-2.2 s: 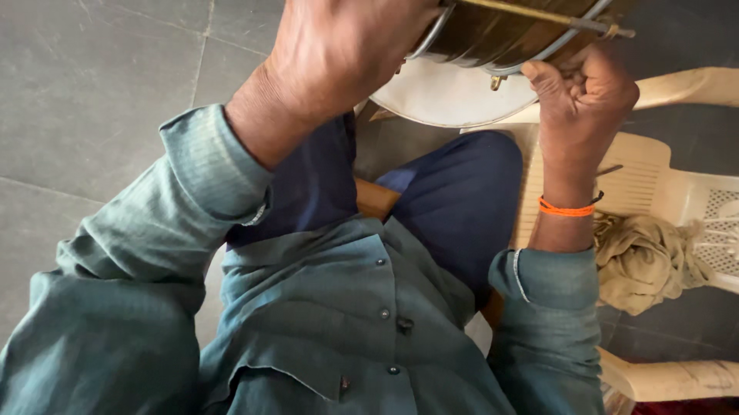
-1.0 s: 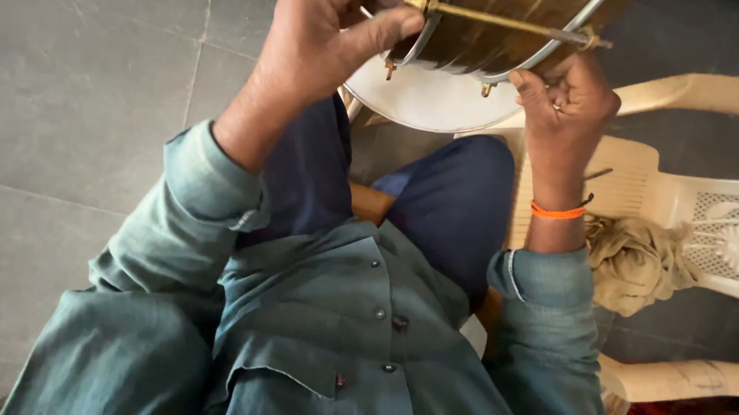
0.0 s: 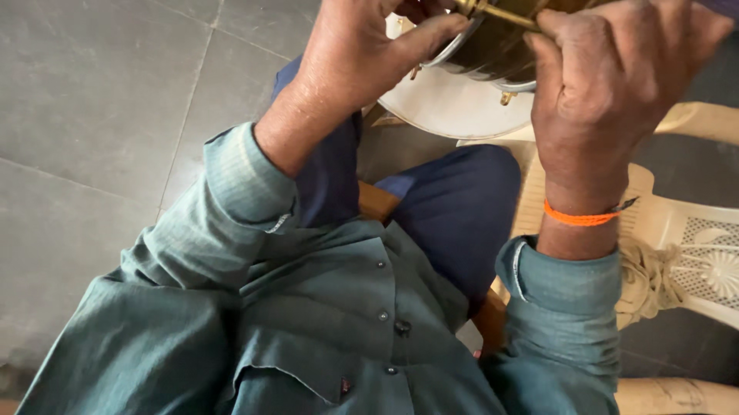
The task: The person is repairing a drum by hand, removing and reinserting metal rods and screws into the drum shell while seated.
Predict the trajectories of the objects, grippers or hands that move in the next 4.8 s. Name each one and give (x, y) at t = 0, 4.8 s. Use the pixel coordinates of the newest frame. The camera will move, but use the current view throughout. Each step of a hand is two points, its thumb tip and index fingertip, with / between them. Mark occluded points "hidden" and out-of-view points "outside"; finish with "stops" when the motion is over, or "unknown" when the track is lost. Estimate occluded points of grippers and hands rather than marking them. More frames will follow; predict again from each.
brass-colored drum with metal hoops: (520, 40) (570, 62)
brass tension rod: (522, 21) (587, 55)
left hand: (459, 27)/(442, 15) (450, 57)/(459, 40)
right hand: (537, 60)/(554, 47) (559, 91)/(597, 81)

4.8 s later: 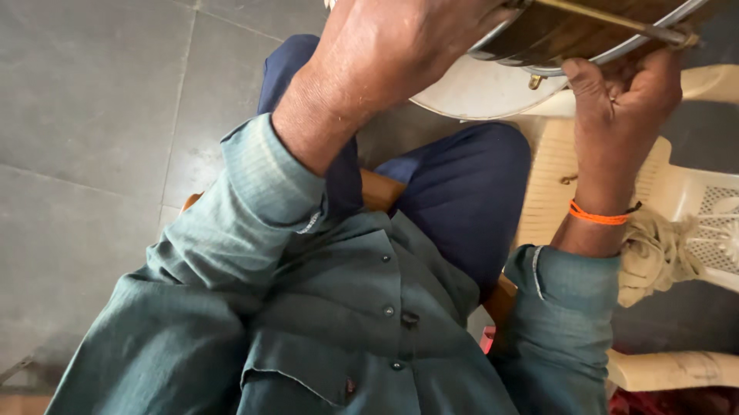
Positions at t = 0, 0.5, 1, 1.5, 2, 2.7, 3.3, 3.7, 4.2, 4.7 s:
brass-colored drum with metal hoops: (583, 29) (530, 36) (460, 30) (469, 24) (526, 30) (546, 28) stops
brass tension rod: (600, 16) (587, 89) (575, 155) (564, 215) stops
brass tension rod: (572, 179) (572, 179) (572, 179) (572, 179) (596, 170) (583, 218) (491, 173) (487, 175) (439, 83) hidden
left hand: (449, 33)/(458, 13) (411, 70)/(399, 34) (382, 101)/(391, 55) (412, 41)/(411, 17) (420, 38)/(406, 12) (457, 177)/(475, 133) (431, 176)/(458, 141) (439, 177)/(454, 150) (363, 76)/(366, 48) outside
right hand: (571, 61)/(614, 48) (578, 69)/(624, 58) (577, 202)/(573, 189) (574, 196)/(576, 198) (561, 180)/(565, 171) (559, 206)/(595, 179) (456, 170)/(498, 91) (452, 169)/(482, 108) (495, 101)/(521, 85) (650, 91)/(673, 71)

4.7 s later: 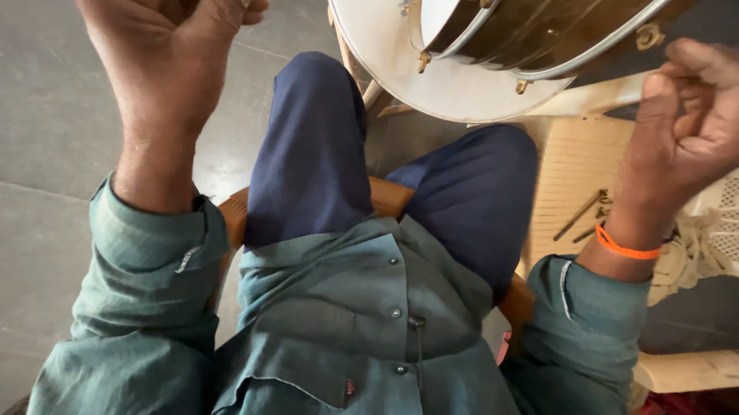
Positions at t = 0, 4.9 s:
brass-colored drum with metal hoops: (543, 32) (532, 54)
left hand: outside (448, 6)/(430, 17)
right hand: (654, 86)/(675, 64) (623, 89)/(628, 92)

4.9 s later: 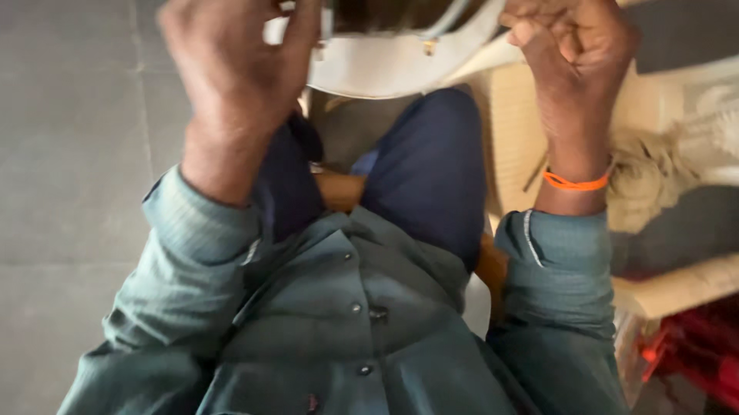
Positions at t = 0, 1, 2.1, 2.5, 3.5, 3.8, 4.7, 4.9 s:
brass-colored drum with metal hoops: (398, 16) (328, 11) (391, 6) (396, 11) outside outside outside outside
left hand: outside/(294, 2) (246, 13)/outside outside outside unknown
right hand: (537, 25)/(542, 27) (570, 161)/(581, 156) outside outside outside outside (503, 3)/outside outside/(519, 17)

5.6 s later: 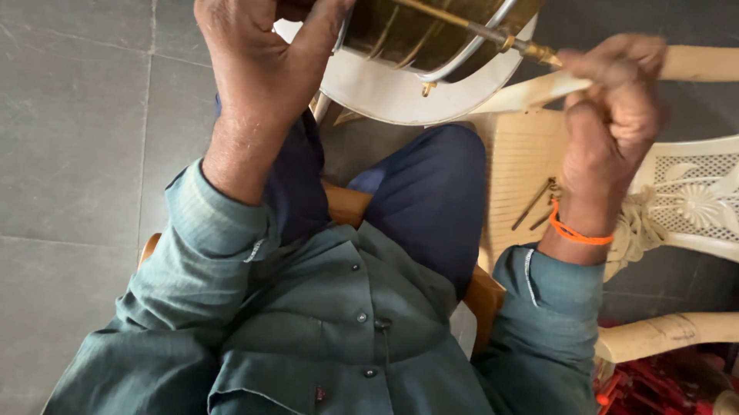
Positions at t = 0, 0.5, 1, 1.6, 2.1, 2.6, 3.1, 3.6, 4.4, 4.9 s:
right hand: (572, 102)/(556, 73) (579, 98)/(563, 67) (570, 100)/(543, 62) (575, 102)/(547, 86) (574, 104)/(553, 59) (572, 104)/(551, 63) (567, 104)/(542, 73) (559, 100)/(534, 72) (564, 98)/(542, 70) (557, 100)/(536, 59)

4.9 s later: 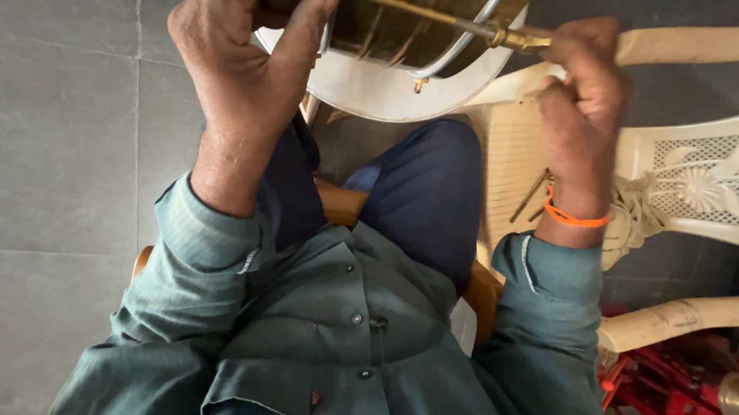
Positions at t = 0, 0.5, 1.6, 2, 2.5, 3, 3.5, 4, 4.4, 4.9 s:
right hand: (549, 91)/(525, 50) (552, 90)/(526, 59) (530, 73)/(555, 30) (556, 45)/(529, 51) (540, 37)/(547, 65) (548, 23)/(534, 57) (553, 15)/(531, 56) (561, 15)/(539, 43) (550, 14)/(525, 53) (561, 6)/(536, 56)

